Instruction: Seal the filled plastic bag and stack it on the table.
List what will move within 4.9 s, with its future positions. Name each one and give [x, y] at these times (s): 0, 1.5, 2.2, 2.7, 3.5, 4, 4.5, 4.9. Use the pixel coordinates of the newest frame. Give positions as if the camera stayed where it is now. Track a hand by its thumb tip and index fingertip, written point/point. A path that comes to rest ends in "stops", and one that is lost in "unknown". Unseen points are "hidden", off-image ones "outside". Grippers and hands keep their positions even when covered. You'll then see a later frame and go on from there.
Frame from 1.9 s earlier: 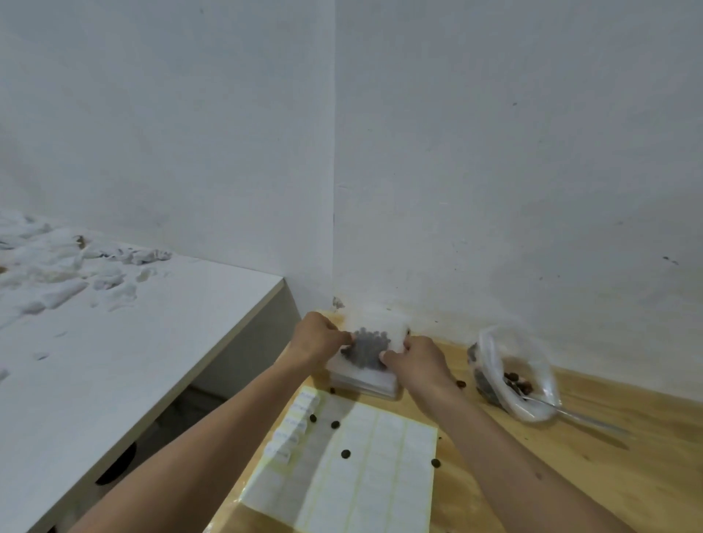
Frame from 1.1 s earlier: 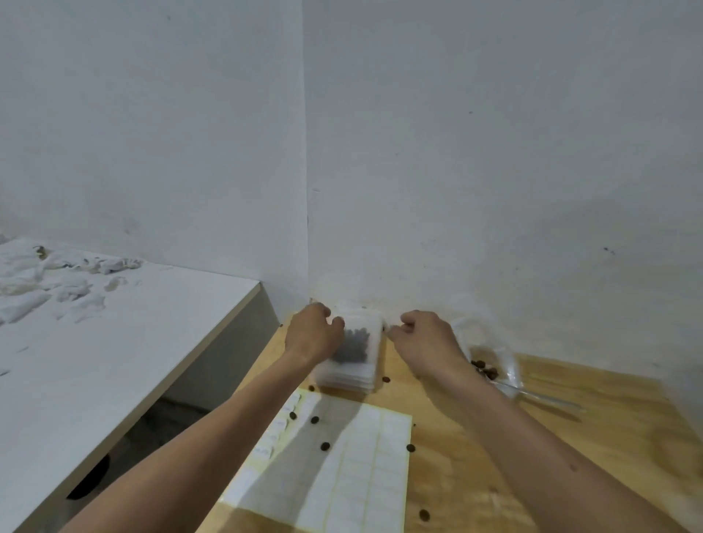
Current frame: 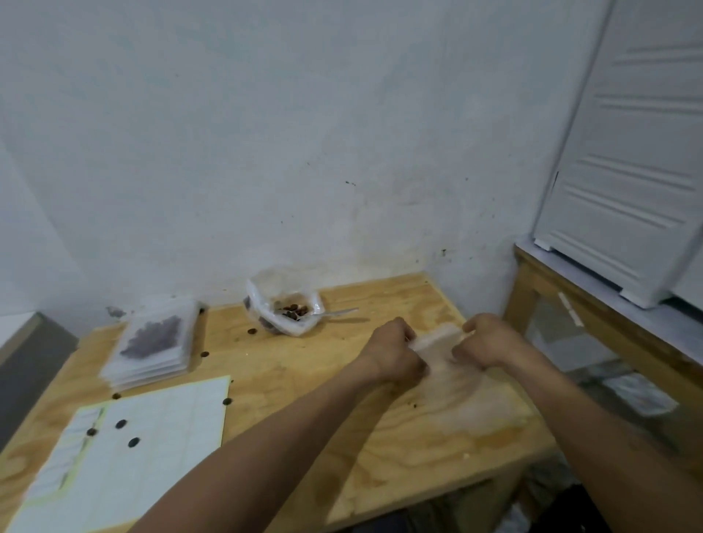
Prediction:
frosted zip pouch: [461, 379] [237, 270] [228, 269] [237, 270] [231, 279] [209, 319] [229, 333] [227, 315]
metal spoon: [327, 314] [327, 314] [327, 314] [327, 314] [327, 314] [327, 314] [312, 295] [317, 290]
left hand: [426, 371]/[413, 343] [249, 261]/[258, 266] [223, 262]/[234, 276] [272, 298]/[249, 228] [261, 308]/[235, 247] [260, 302]/[230, 267] [267, 281]/[244, 298] [264, 267]/[244, 294]
right hand: [452, 358]/[468, 335] [249, 227]/[260, 257] [248, 252]/[250, 265] [270, 259]/[256, 254] [261, 284]/[242, 278] [294, 262]/[296, 269] [318, 281]/[328, 296] [330, 261]/[339, 274]

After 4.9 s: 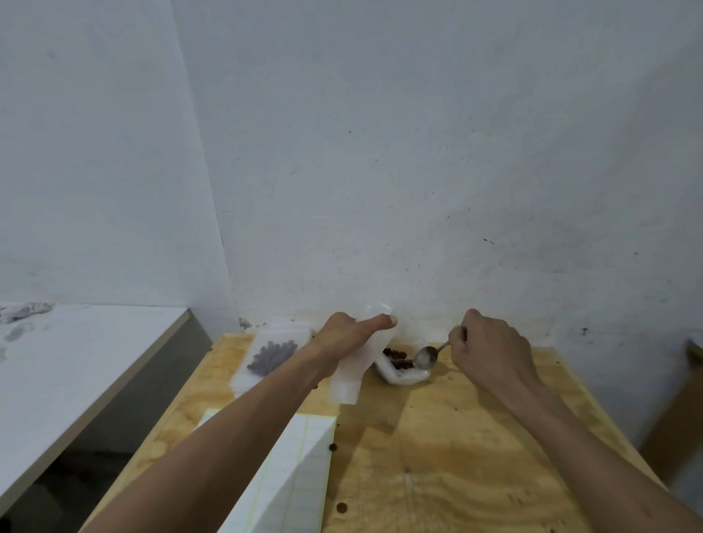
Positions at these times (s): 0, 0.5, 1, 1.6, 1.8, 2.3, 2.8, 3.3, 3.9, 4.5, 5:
frosted zip pouch: [357, 363] [380, 352] [338, 376] [342, 382] [340, 380] [356, 385] [367, 368] [344, 378] [344, 384] [357, 379] [376, 378]
metal spoon: [439, 349] [450, 371] [430, 354] [414, 311] [412, 297] [424, 360] [439, 375] [431, 353] [421, 308] [431, 342] [451, 371]
left hand: [392, 316]/[366, 338] [419, 313]/[400, 339] [388, 338]/[373, 335] [383, 363]/[362, 318] [386, 357]/[369, 327] [402, 352]/[382, 356] [403, 337]/[389, 348] [385, 341]/[369, 341] [390, 352]/[363, 346] [400, 341]/[389, 338] [413, 357]/[405, 365]
right hand: [462, 324]/[469, 339] [470, 359]/[473, 384] [461, 349]/[457, 361] [447, 295]/[445, 312] [450, 276]/[447, 293] [451, 331]/[459, 353] [467, 370]/[467, 383] [466, 352]/[463, 359] [459, 293]/[455, 305] [458, 318]/[463, 337] [467, 366]/[468, 376]

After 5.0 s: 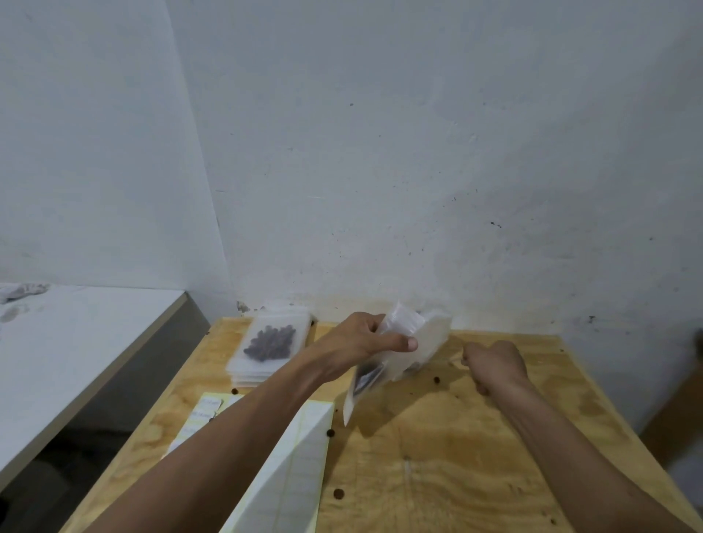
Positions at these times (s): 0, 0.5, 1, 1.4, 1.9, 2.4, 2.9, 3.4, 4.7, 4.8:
frosted zip pouch: [376, 365] [352, 358] [354, 365] [346, 365] [358, 369] [366, 363] [362, 352] [360, 356] [362, 341] [362, 345]
metal spoon: [454, 359] [433, 352] [455, 295] [455, 288] [445, 272] [432, 347] [444, 362] [436, 353] [446, 314] [437, 319]
open clear bag with rolled rim: [428, 339] [428, 339] [428, 339] [428, 339] [428, 339] [428, 339] [415, 350] [408, 339] [392, 345] [396, 348]
left hand: [414, 345]/[405, 352] [389, 317]/[380, 325] [398, 328]/[377, 323] [392, 327]/[370, 325] [405, 333]/[394, 324] [412, 328]/[398, 329] [393, 324]/[385, 337] [384, 332]/[385, 338] [398, 311]/[392, 309] [409, 317]/[391, 317]
right hand: [469, 354]/[470, 364] [466, 350]/[460, 359] [491, 286]/[490, 293] [497, 280]/[490, 289] [480, 248]/[476, 268] [462, 327]/[473, 351] [473, 355]/[473, 361] [464, 354]/[458, 361] [478, 290]/[484, 313] [468, 301]/[476, 322]

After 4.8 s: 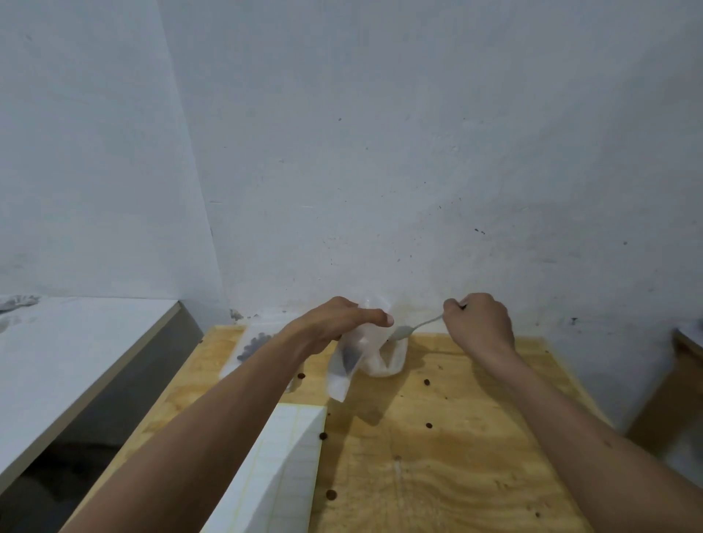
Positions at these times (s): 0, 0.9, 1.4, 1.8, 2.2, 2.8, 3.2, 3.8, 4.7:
frosted zip pouch: [354, 349] [346, 355] [330, 357] [339, 364] [335, 372] [348, 376] [357, 375] [360, 353] [352, 365]
metal spoon: [425, 323] [417, 347] [426, 322] [436, 333] [449, 312] [456, 321] [427, 357] [432, 352] [460, 295]
open clear bag with rolled rim: [387, 352] [388, 348] [388, 342] [407, 355] [407, 355] [407, 355] [407, 355] [402, 343] [427, 338]
left hand: [398, 321]/[381, 321] [371, 323]/[365, 327] [362, 325]/[359, 322] [371, 331]/[366, 320] [376, 343]/[364, 330] [384, 346]/[379, 339] [401, 349]/[392, 340] [385, 318]/[374, 329] [384, 326]/[375, 322]
right hand: [455, 305]/[462, 325] [451, 345]/[450, 357] [462, 314]/[460, 325] [472, 326]/[475, 333] [488, 300]/[486, 311] [495, 294]/[501, 319] [460, 336]/[467, 360] [466, 353]/[459, 361] [509, 286]/[504, 297]

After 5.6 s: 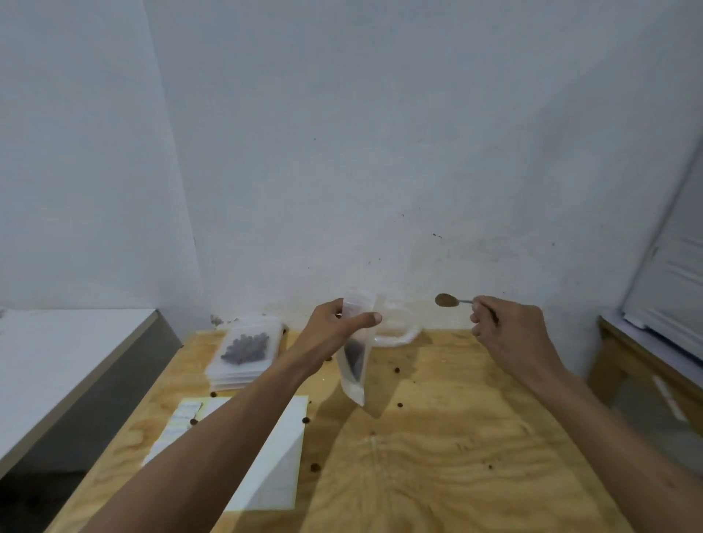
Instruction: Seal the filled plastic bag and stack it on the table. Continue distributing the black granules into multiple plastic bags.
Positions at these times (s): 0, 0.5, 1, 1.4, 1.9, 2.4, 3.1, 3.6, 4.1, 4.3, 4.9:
frosted zip pouch: [356, 349] [374, 358] [384, 352] [372, 339] [330, 338] [315, 335] [300, 322] [210, 336] [157, 348] [152, 349] [171, 333]
metal spoon: [466, 301] [463, 368] [444, 361] stops
left hand: [381, 314]/[371, 316] [399, 324]/[388, 327] [412, 315]/[399, 311] [364, 281]/[365, 288] [326, 280]/[330, 291] [315, 278]/[318, 286] [283, 268]/[286, 279] [190, 286]/[194, 299] [118, 303]/[134, 308] [113, 304]/[131, 311] [125, 294]/[146, 299]
right hand: [480, 305]/[471, 319] [467, 400]/[464, 375] [443, 388]/[446, 363] [392, 348]/[387, 324] [343, 290]/[347, 287] [321, 285]/[324, 291] [322, 272]/[335, 289] [238, 326]/[244, 326] [204, 401]/[213, 411] [196, 401]/[204, 410] [222, 356]/[224, 353]

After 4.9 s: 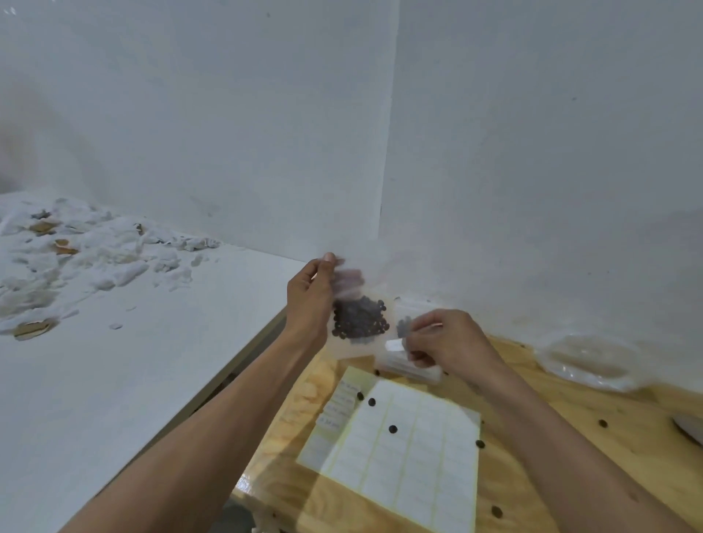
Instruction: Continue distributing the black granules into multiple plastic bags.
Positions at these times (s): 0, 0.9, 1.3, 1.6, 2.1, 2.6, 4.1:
frosted zip pouch: [360, 306] [460, 325] [476, 326] [486, 332] [502, 329] [653, 346] hidden
small white label sticker: [395, 345] [464, 291] [481, 291] [491, 299] [506, 293] hidden hidden
left hand: [330, 258]/[344, 266] [469, 287]/[459, 280] [474, 286]/[471, 279] [484, 296]/[479, 289] [496, 292]/[493, 284] [633, 349]/[586, 308] [698, 365]/[675, 340]
right hand: [407, 344]/[408, 342] [472, 280]/[480, 283] [490, 283]/[494, 289] [499, 294]/[498, 300] [513, 285]/[516, 295] [686, 357]/[692, 342] outside

